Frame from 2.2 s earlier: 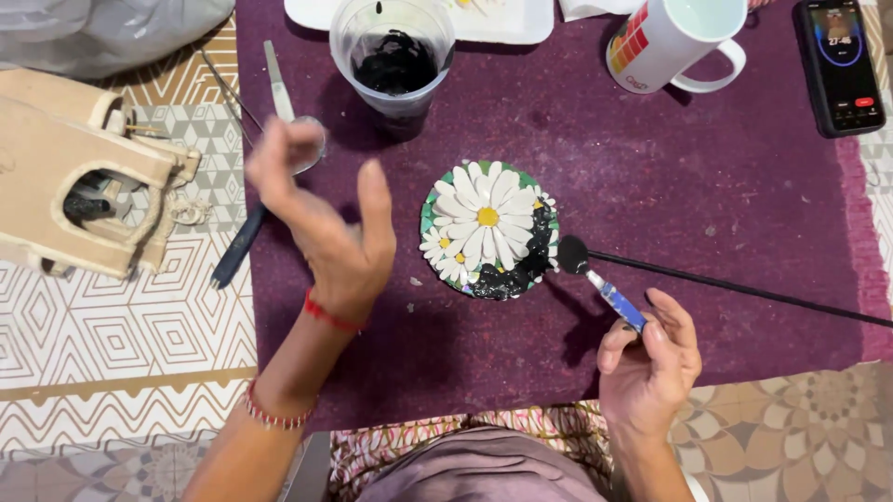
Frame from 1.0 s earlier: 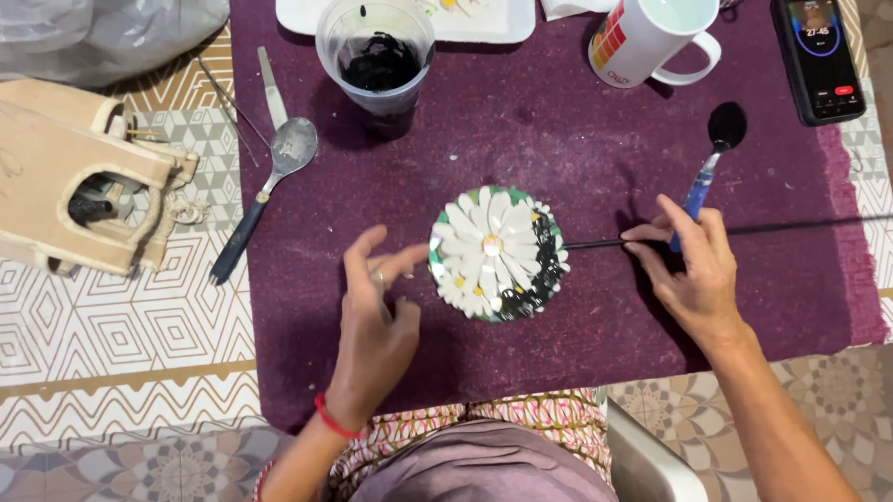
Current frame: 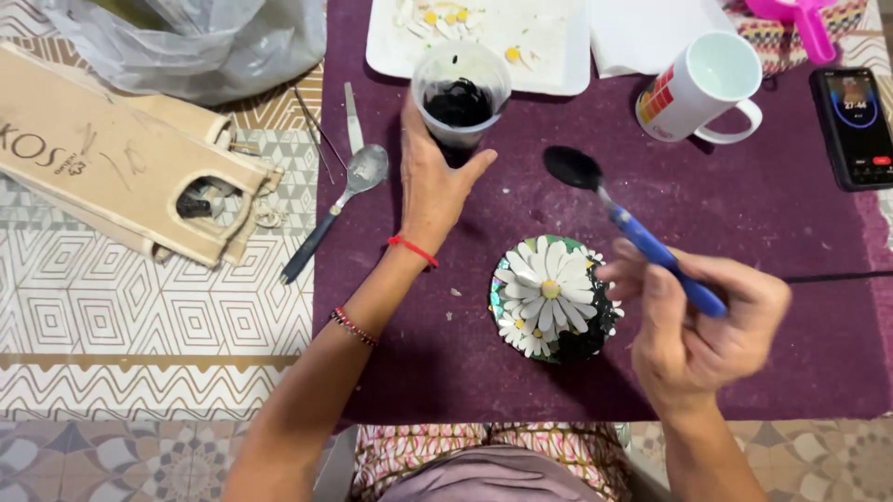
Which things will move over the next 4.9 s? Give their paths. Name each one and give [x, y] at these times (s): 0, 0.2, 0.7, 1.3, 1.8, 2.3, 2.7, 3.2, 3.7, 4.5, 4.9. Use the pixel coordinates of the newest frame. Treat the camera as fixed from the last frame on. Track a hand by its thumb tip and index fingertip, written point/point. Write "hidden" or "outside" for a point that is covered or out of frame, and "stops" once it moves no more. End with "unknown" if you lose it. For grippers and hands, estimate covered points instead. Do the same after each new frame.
clear plastic cup of black grout: [460, 100] [498, 143] [519, 206] [511, 180] [468, 146] [473, 147] [467, 151] stops
blue-handled spoon: [628, 224] [607, 211] [550, 232] [566, 244] [659, 334] [637, 391] [631, 382] [627, 391] [628, 389] [619, 386] [632, 390]
left hand: [493, 155]/[415, 86] [502, 169]/[466, 104] [510, 193]/[499, 161] [478, 179]/[474, 140] [496, 192]/[410, 140] [498, 184]/[442, 131] [496, 184]/[427, 129] stops
right hand: [661, 267]/[683, 258] [644, 253]/[664, 239] [540, 245]/[526, 224] [623, 275]/[610, 258] [757, 358]/[720, 343] [712, 430]/[698, 409] [700, 413]/[689, 402] [691, 435]/[683, 417] [691, 428]/[686, 413] [686, 422]/[672, 407] [690, 430]/[687, 415]

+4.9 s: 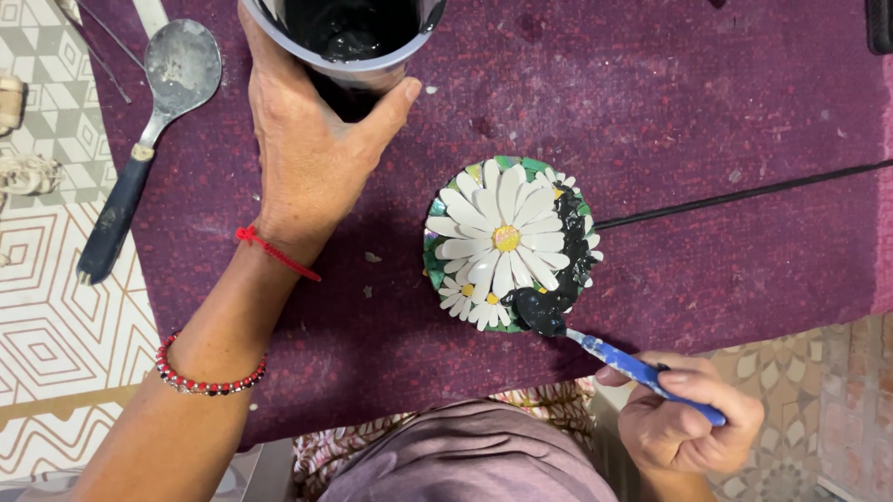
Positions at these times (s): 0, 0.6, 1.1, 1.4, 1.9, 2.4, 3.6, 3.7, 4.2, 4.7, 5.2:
blue-handled spoon: [614, 358] [601, 369] [594, 371] [580, 385] [587, 362] [573, 363] [574, 365] [574, 362] [580, 363] [559, 356] [551, 362]
right hand: [693, 416]/[681, 382] [649, 441]/[647, 401] [642, 435]/[641, 403] [639, 473]/[635, 422] [672, 452]/[670, 416] [653, 453]/[657, 421] [649, 452]/[662, 431] [663, 446]/[662, 420] [660, 451]/[669, 425] [606, 400]/[624, 414] [594, 430]/[618, 429]

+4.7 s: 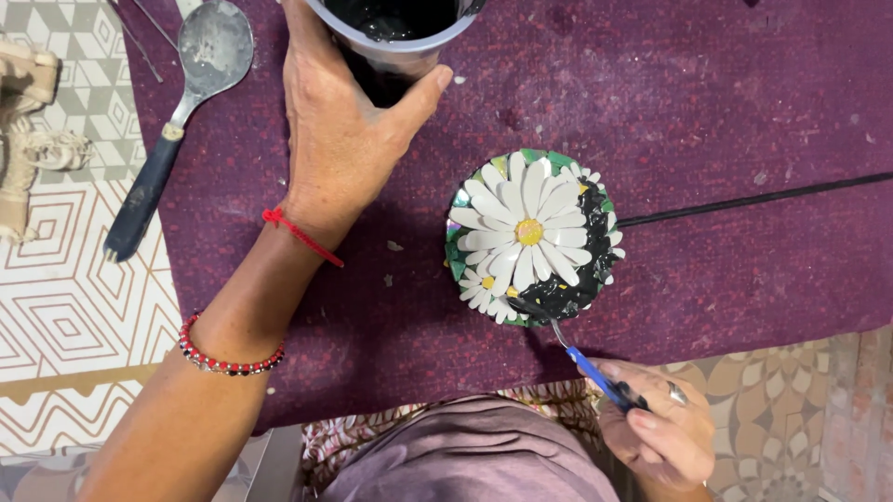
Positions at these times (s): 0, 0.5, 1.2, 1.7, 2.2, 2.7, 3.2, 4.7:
blue-handled spoon: [576, 356] [568, 361] [564, 361] [572, 365] [578, 368] [590, 360] [641, 363] [625, 357]
right hand: [623, 401]/[642, 416] [611, 430]/[635, 431] [614, 430]/[630, 433] [634, 460]/[641, 440] [630, 457]/[649, 441] [659, 459]/[655, 430] [750, 424]/[716, 383] [703, 421]/[689, 387]

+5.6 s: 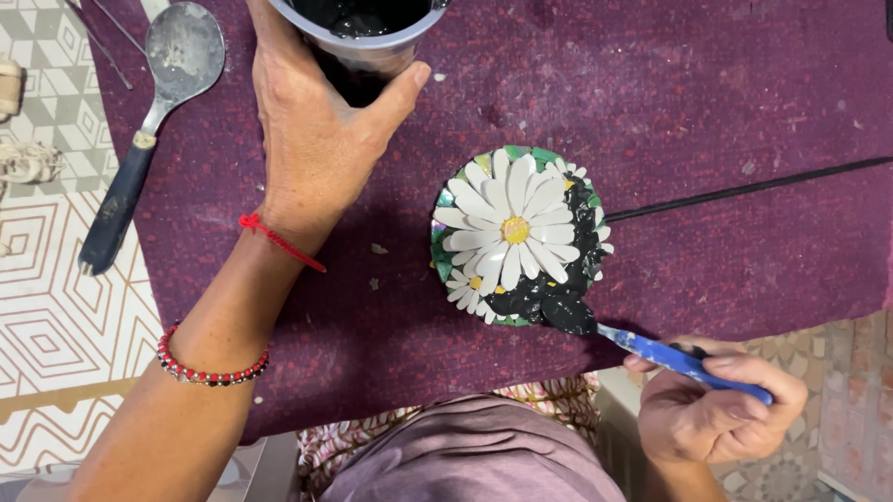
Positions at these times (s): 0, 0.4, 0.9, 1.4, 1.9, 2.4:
blue-handled spoon: [650, 349] [643, 344] [635, 341] [625, 341] [617, 341] [612, 344]
right hand: [758, 401]/[728, 367] [747, 398]/[723, 365] [741, 379]/[706, 355] [726, 381]/[705, 359] [710, 379]/[692, 357] [710, 379]/[687, 356]

